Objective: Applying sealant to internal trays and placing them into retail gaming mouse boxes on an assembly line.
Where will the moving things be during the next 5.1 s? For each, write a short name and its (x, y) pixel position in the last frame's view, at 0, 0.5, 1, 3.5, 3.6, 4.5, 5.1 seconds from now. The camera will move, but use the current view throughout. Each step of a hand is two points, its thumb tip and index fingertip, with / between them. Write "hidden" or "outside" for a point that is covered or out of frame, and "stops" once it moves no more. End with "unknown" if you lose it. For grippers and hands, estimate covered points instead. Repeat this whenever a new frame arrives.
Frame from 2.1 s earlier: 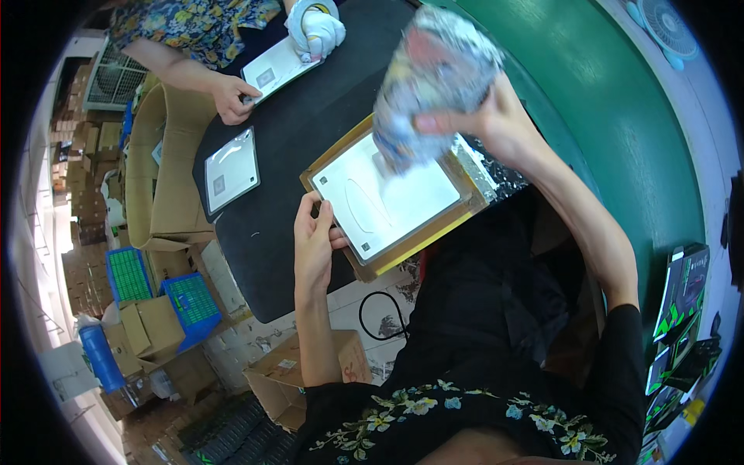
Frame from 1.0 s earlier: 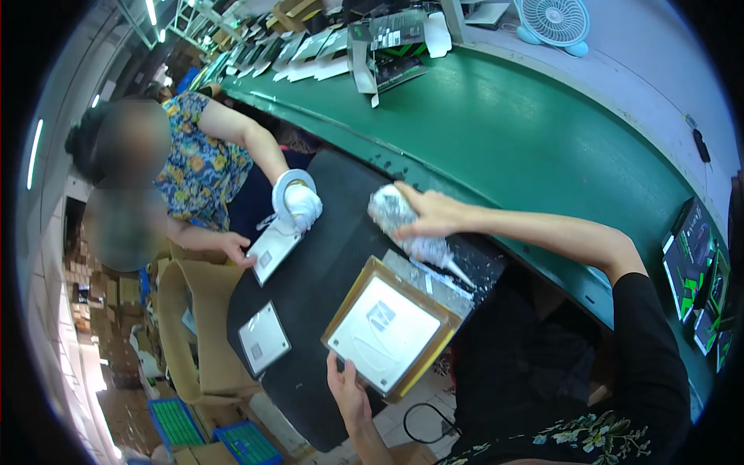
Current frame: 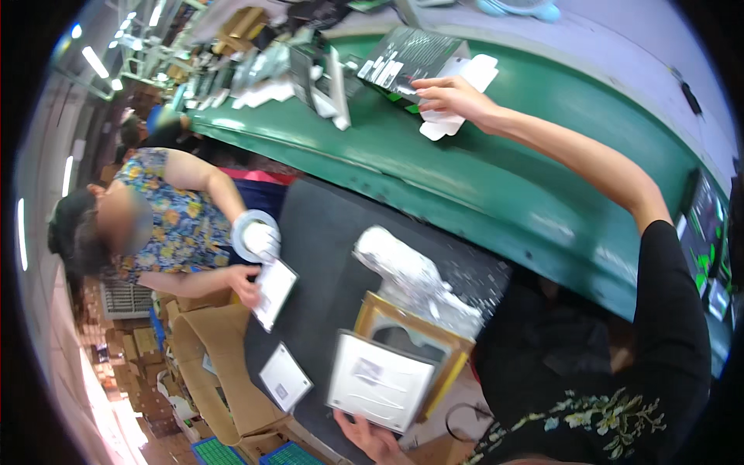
wrapped glue squeeze bottle: (401, 265) (401, 265) (401, 265) (401, 265) (401, 265) (407, 282) (357, 327)
white plastic mouse tray: (381, 381) (551, 304) (576, 255) hidden hidden hidden hidden
white plastic mouse tray: (273, 293) (273, 293) (273, 293) (316, 344) (317, 343) (390, 350) (394, 357)
black and green mouse box: (418, 67) (659, 222) (633, 206) (647, 263) stops
left hand: (359, 412)/(341, 398) (505, 340)/(488, 311) (552, 269)/(537, 249) (315, 323)/(319, 313) (316, 321)/(318, 313) (353, 379)/(350, 372) (353, 377)/(353, 372)
right hand: (419, 92)/(413, 84) (607, 173)/(594, 155) (632, 158)/(631, 147) (471, 254)/(466, 222) (438, 276)/(435, 240) (416, 311)/(388, 259) (368, 351)/(342, 315)

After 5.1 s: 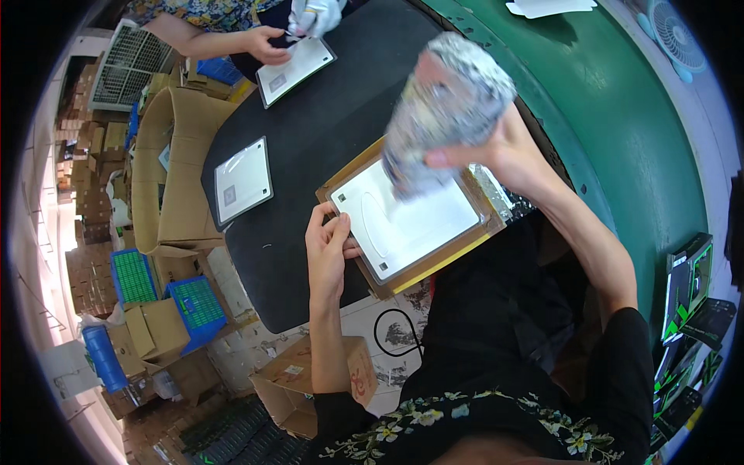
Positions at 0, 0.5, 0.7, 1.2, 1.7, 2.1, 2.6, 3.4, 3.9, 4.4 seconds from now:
wrapped glue squeeze bottle: (444, 114) (488, 83) (516, 97) (479, 112) (472, 109) stops
white plastic mouse tray: (403, 216) (407, 208) (405, 202) (399, 205) (386, 201) (578, 221) (596, 200) (641, 215) (662, 223) hidden
black and green mouse box: outside outside outside outside outside (671, 150) (674, 208) (702, 228) (672, 259) (660, 226)
left hand: (345, 212)/(347, 208) (344, 212)/(346, 206) (343, 210)/(344, 203) (349, 219)/(338, 194) (336, 232)/(314, 196) (529, 218)/(517, 168) (573, 177)/(564, 146) (658, 221)/(663, 199) (635, 259)/(655, 248) (648, 250)/(663, 226)
right hand: (429, 160)/(421, 97) (468, 124)/(461, 64) (492, 134)/(486, 67) (465, 109)/(480, 67) (554, 8)/outside (650, 146)/(656, 150) (682, 194)/(693, 183) (721, 226)/(708, 195) (717, 235)/(691, 213) (689, 204)/(689, 190)

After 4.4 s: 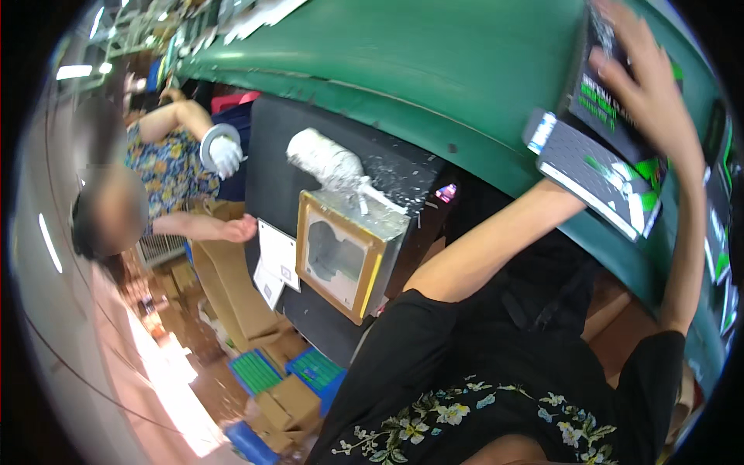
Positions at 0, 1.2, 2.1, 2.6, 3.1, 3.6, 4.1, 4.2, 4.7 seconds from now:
wrapped glue squeeze bottle: (328, 162) (328, 162) (207, 198) (255, 223) (243, 201) (250, 199) (337, 143) stops
white plastic mouse tray: (279, 253) (280, 249) (344, 235) (347, 244) (338, 239) (339, 234) (350, 234) stops
black and green mouse box: (607, 134) (697, 143) stops
left hand: (629, 161)/(633, 113) (271, 226)/(267, 220) (313, 257)/(321, 257) (314, 256)/(319, 255) (310, 257)/(316, 254) (310, 258)/(315, 251) (319, 262)/(311, 247) stops
right hand: (642, 57)/(630, 35) (389, 157)/(383, 131) (245, 174)/(239, 132) (282, 234)/(258, 202) (278, 196)/(259, 164) (289, 187)/(271, 152) (318, 134)/(344, 108) (303, 96)/(330, 80) (378, 8)/outside

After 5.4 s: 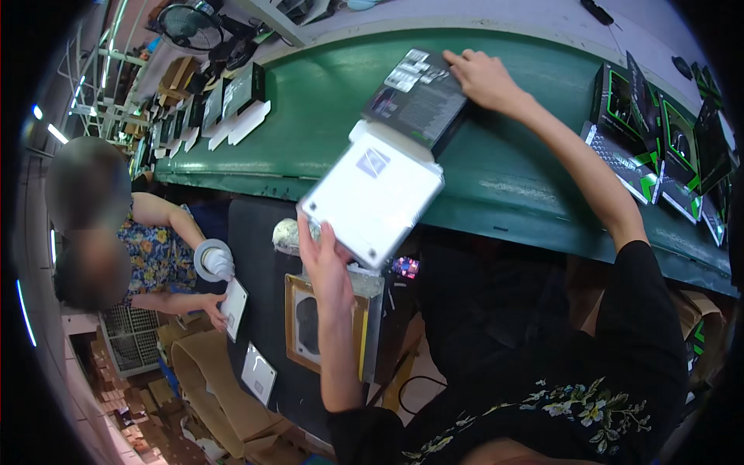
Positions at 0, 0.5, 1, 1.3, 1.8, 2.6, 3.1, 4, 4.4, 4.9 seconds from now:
wrapped glue squeeze bottle: (291, 237) (291, 237) (291, 237) (291, 237) (291, 237) (291, 237) (298, 220) (229, 266) (239, 259) (240, 242)
white plastic mouse tray: (372, 198) (429, 144) hidden hidden hidden hidden hidden hidden hidden hidden
white plastic mouse tray: (234, 308) (234, 308) (234, 308) (234, 308) (234, 308) (251, 317) (256, 341) (342, 310) (341, 304) (337, 303)
black and green mouse box: (416, 100) (459, 100) (497, 110) (496, 125) (485, 107) (514, 120) stops
left hand: (327, 224)/(309, 205) (415, 143)/(402, 130) (507, 166)/(506, 130) (521, 156)/(520, 116) (523, 124)/(513, 89) (260, 298)/(265, 281) (228, 341)/(227, 335) (292, 334)/(296, 335) (291, 332)/(295, 332) (289, 329)/(294, 330)
right hand: (452, 70)/(446, 53) (486, 64)/(490, 57) (551, 16)/(523, 43) (523, 30)/(509, 56) (491, 79)/(481, 44) (448, 86)/(449, 77) (299, 238)/(304, 204) (255, 279)/(237, 250) (259, 273)/(245, 252) (259, 253)/(242, 231)

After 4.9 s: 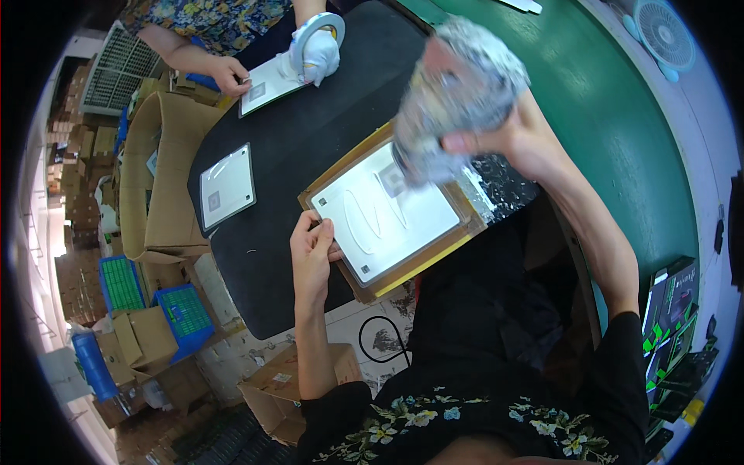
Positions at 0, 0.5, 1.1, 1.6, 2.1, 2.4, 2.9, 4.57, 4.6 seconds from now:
wrapped glue squeeze bottle: (457, 102) (485, 77) (455, 108) stops
white plastic mouse tray: (385, 213) (376, 209) (375, 216) (359, 203) (592, 202) (578, 198) (554, 161) hidden hidden
black and green mouse box: hidden hidden outside (619, 87) (655, 160) (651, 197) (652, 232) (668, 260) (667, 258)
left hand: (329, 216)/(332, 221) (324, 215)/(328, 217) (325, 225)/(326, 219) (310, 245)/(299, 217) (571, 204)/(571, 179) (578, 196)/(574, 173) (568, 158)/(558, 132) (624, 262)/(640, 241) (628, 262)/(644, 242)
right hand: (444, 135)/(437, 75) (476, 94)/(470, 47) (500, 14)/(507, 1) (620, 145)/(636, 119) (654, 136)/(662, 130) (664, 184)/(670, 182) (651, 191)/(648, 174) (711, 223)/(690, 219) (714, 228)/(692, 219)

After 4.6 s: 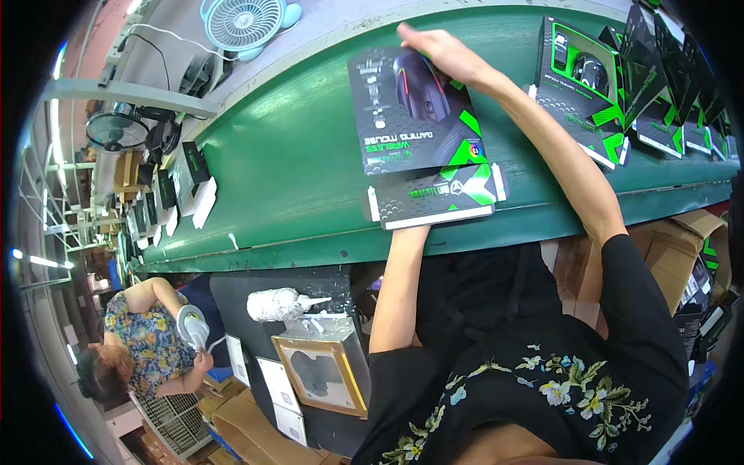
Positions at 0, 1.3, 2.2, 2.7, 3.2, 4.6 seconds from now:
wrapped glue squeeze bottle: (279, 305) (279, 305) (224, 300) (266, 370) (247, 343) (278, 296)
white plastic mouse tray: (279, 385) (269, 390) (328, 367) stops
black and green mouse box: (428, 139) (496, 73) stops
black and green mouse box: (194, 177) (194, 177) hidden hidden hidden (230, 156)
left hand: (451, 169)/(435, 139) (274, 372)/(271, 356) (314, 399)/(319, 400) (312, 395)/(319, 392) (314, 396)/(320, 393) (323, 398)/(305, 393)
right hand: (411, 26)/(418, 50) (360, 116)/(351, 96) (230, 311)/(214, 285) (280, 387)/(250, 364) (264, 360)/(241, 340) (228, 211)/(225, 198)

